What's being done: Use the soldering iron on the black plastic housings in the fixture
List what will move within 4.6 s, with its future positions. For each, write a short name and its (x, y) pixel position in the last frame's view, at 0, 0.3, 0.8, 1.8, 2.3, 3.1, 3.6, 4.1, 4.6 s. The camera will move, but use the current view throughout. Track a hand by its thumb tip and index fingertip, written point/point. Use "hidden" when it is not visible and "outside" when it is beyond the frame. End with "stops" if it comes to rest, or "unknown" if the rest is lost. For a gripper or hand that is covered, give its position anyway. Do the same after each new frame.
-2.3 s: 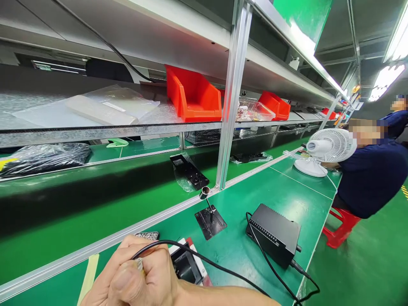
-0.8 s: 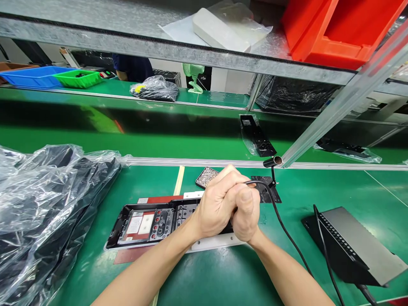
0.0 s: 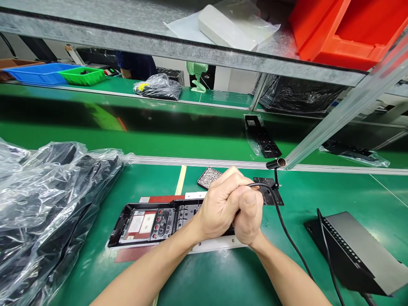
soldering iron with yellow handle and black cord: (244, 196) (243, 196) (244, 195) (229, 208) (226, 208) stops
left hand: (248, 188)/(256, 193) (247, 189)/(256, 194) (248, 190)/(257, 193) (192, 202)/(200, 187) (182, 216)/(186, 215) stops
right hand: (246, 190)/(239, 212) (245, 191)/(238, 213) (245, 191)/(237, 213) (249, 182)/(235, 205) (250, 182)/(235, 207) (248, 183)/(235, 209) stops

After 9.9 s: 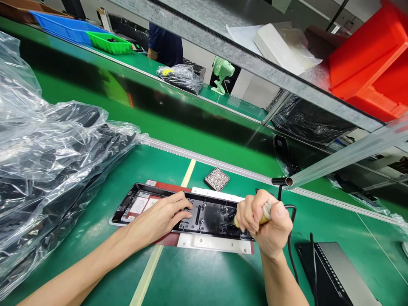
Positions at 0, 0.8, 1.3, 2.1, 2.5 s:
soldering iron with yellow handle and black cord: (252, 217) (253, 198) (250, 197) (256, 195) (265, 195)
left hand: (189, 209)/(190, 213) (189, 210)/(191, 214) (189, 209)/(191, 213) (228, 182)/(229, 180) (286, 179)/(283, 190)
right hand: (275, 200)/(260, 222) (285, 175)/(264, 194) (278, 176)/(259, 194) (266, 174)/(252, 191) (283, 182)/(253, 197)

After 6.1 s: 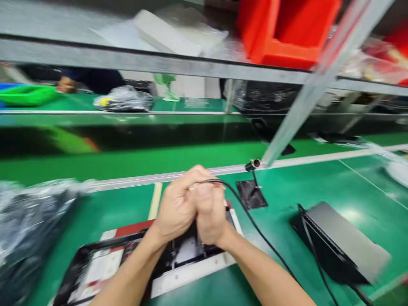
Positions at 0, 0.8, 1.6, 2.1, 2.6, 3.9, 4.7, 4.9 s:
soldering iron with yellow handle and black cord: (196, 188) (187, 191) (186, 192) (188, 188) stops
right hand: (185, 187)/(184, 202) (179, 184)/(193, 206) (178, 190)/(193, 207) (175, 189)/(196, 209) (178, 186)/(196, 206) (174, 188)/(192, 207) stops

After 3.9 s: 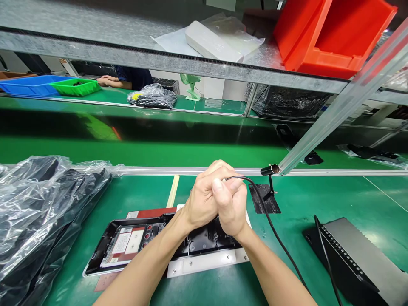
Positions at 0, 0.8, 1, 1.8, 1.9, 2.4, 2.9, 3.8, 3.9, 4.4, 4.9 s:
left hand: (238, 180)/(241, 187) (239, 182)/(244, 184) (238, 182)/(244, 184) (238, 180)/(240, 187) (238, 180)/(240, 187) (236, 181)/(243, 186) (233, 179)/(243, 187) (234, 181)/(244, 187) (233, 180)/(243, 187) (231, 182)/(242, 185) (230, 181)/(241, 185)

